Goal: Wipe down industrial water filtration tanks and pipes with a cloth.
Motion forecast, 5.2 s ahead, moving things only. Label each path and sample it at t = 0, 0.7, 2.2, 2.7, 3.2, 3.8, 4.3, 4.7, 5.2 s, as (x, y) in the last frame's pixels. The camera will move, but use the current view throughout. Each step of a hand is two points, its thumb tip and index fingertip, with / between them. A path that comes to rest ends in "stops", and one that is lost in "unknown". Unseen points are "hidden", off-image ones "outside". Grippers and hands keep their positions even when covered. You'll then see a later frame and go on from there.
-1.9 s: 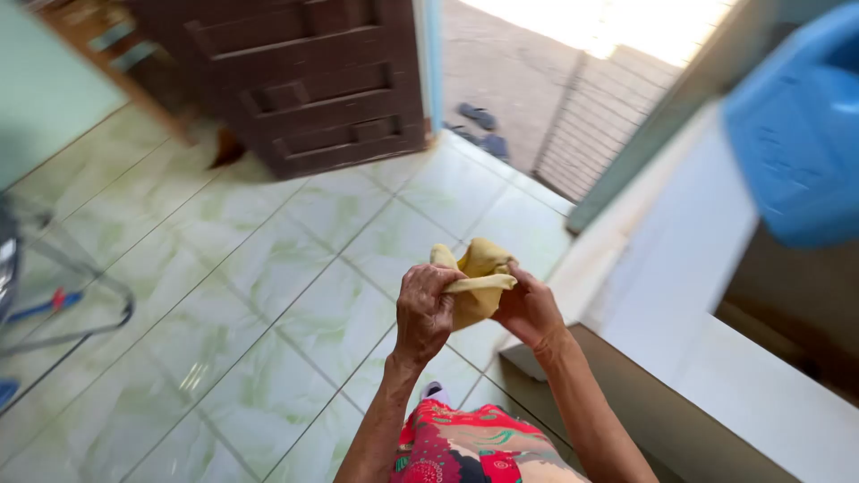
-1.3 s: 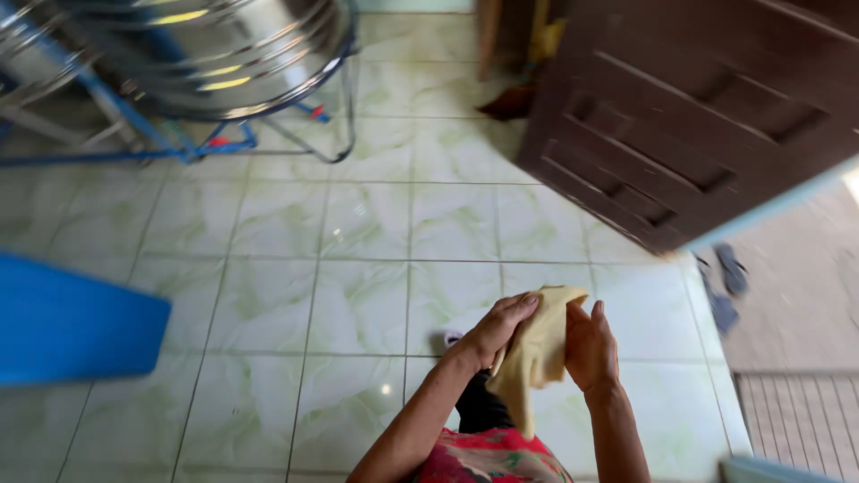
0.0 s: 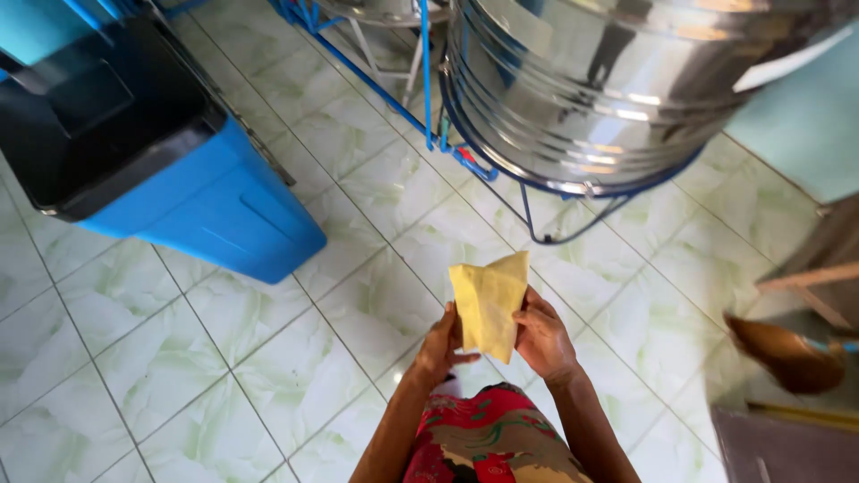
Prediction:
yellow cleaning cloth: (489, 302) (472, 216) (403, 127) (363, 40) (244, 12) outside outside outside outside
left hand: (451, 304)/(472, 308) (454, 253)/(436, 251) (355, 147)/(337, 149) (334, 59)/(317, 66) (295, 35)/(255, 46) outside outside outside outside
right hand: (517, 315)/(501, 281) (496, 208)/(479, 195) (391, 104)/(375, 122) (368, 15)/(347, 32) outside outside outside outside outside

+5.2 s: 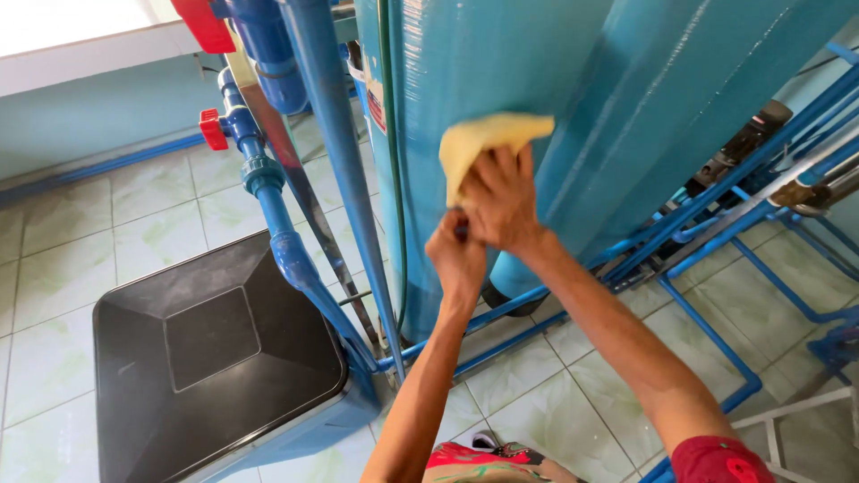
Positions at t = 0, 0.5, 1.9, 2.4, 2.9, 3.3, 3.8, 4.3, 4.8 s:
yellow cleaning cloth: (481, 142) (441, 53) (501, 259) (566, 160) (494, 271) (512, 196) (499, 258) (460, 227) (491, 323)
left hand: (475, 220)/(471, 219) (460, 121)/(467, 119) (473, 288)/(468, 293) (513, 213)/(513, 212) (472, 291)/(470, 296) (471, 260)/(468, 254) (452, 316)/(452, 312) (447, 322)/(448, 314) (473, 340)/(466, 328)
right hand: (454, 201)/(456, 165) (435, 53)/(442, 21) (487, 263)/(506, 246) (553, 172)/(562, 153) (507, 266)/(510, 260) (485, 211)/(509, 191) (485, 262)/(500, 245) (439, 253)/(432, 237) (498, 312)/(496, 294)

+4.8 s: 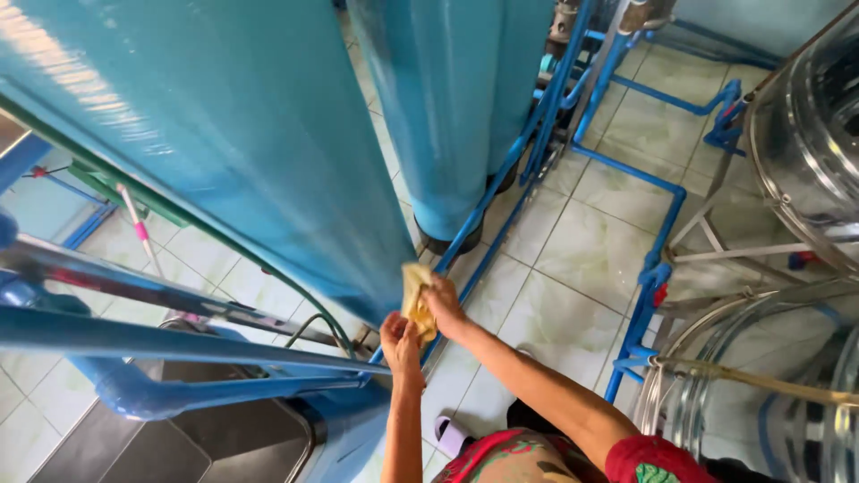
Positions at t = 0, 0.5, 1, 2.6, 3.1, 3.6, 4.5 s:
yellow cleaning cloth: (417, 295) (501, 174) (510, 173) outside outside outside outside
left hand: (410, 320)/(399, 311) (499, 223)/(470, 201) (507, 194)/(501, 180) outside outside outside outside
right hand: (417, 282)/(405, 266) (503, 174)/(495, 149) (495, 193)/(490, 182) outside outside outside outside

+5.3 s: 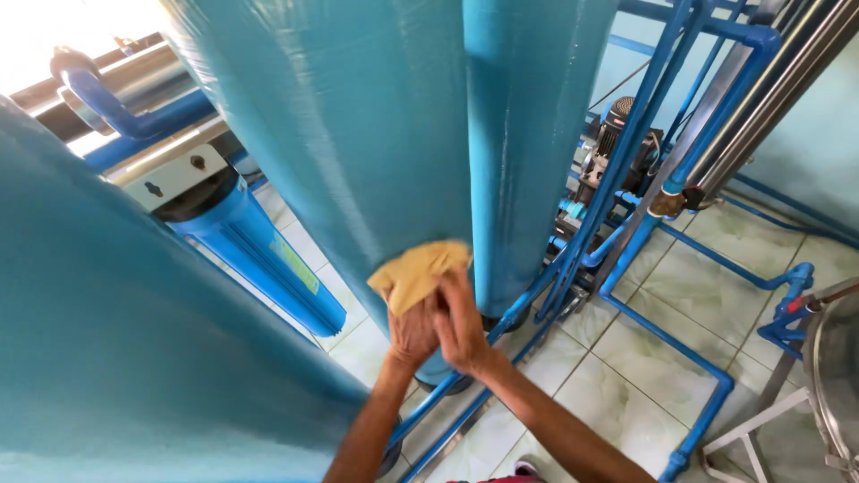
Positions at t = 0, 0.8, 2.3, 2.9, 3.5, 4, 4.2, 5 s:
yellow cleaning cloth: (419, 270) (447, 7) outside (451, 213) outside outside (414, 63) outside
left hand: (451, 306)/(439, 267) (434, 89)/(466, 20) outside (454, 274)/(448, 237) (411, 114)/(403, 44) (443, 60)/outside (417, 174)/(405, 115) (393, 127)/(354, 63)
right hand: (440, 312)/(440, 276) (430, 107)/(468, 39) outside (441, 245)/(432, 226) (396, 42)/outside (416, 19)/outside (399, 108)/(379, 72) (372, 50)/(353, 7)

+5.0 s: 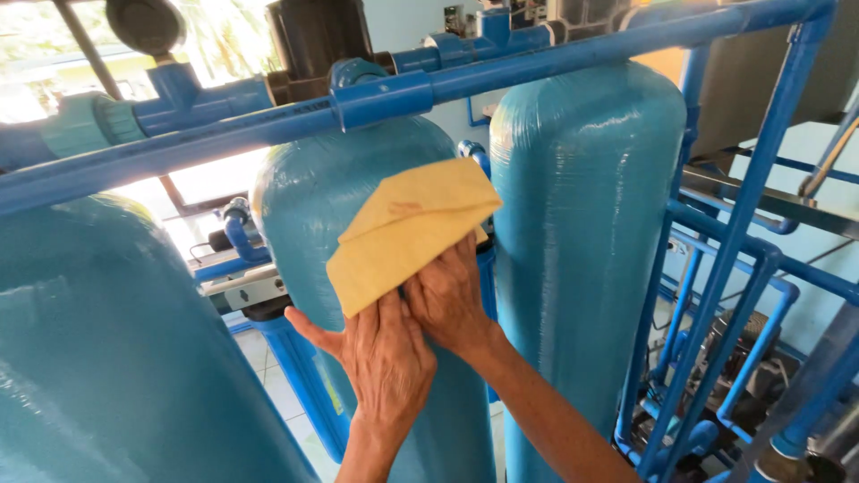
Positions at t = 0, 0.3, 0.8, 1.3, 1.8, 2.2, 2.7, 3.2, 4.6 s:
yellow cleaning cloth: (409, 228) (468, 150) (356, 168) (471, 220) (478, 431) (477, 243) (482, 409) (466, 288) (503, 383)
left hand: (405, 310)/(390, 266) (467, 216)/(461, 168) (373, 258)/(352, 207) (443, 292)/(448, 250) outside/(468, 447) (468, 313)/(463, 287) (478, 459)/(487, 427) (473, 349)/(466, 316) outside
right hand: (402, 263)/(396, 238) (474, 170)/(469, 154) (356, 207)/(349, 164) (458, 251)/(460, 225) (466, 443)/(468, 424) (465, 286)/(465, 264) (471, 437)/(474, 413) (459, 311)/(456, 291) (471, 409)/(470, 394)

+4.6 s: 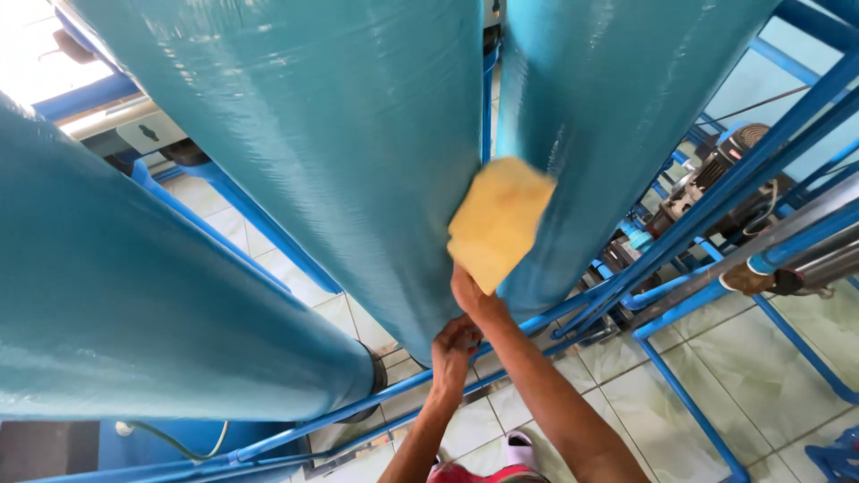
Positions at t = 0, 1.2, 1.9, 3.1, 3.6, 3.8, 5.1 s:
yellow cleaning cloth: (498, 221) (337, 313) (238, 275) (347, 348) (544, 321) (587, 301) outside
left hand: (469, 336)/(476, 321) (419, 318)/(404, 296) (351, 299)/(327, 271) (359, 381)/(359, 350) (562, 384)/(540, 317) (618, 325)/(583, 277) (834, 143)/(842, 122)
right hand: (461, 249)/(460, 234) (372, 390)/(343, 382) (245, 363)/(204, 321) (369, 335)/(367, 331) (569, 295)/(558, 293) (625, 294)/(606, 290) outside

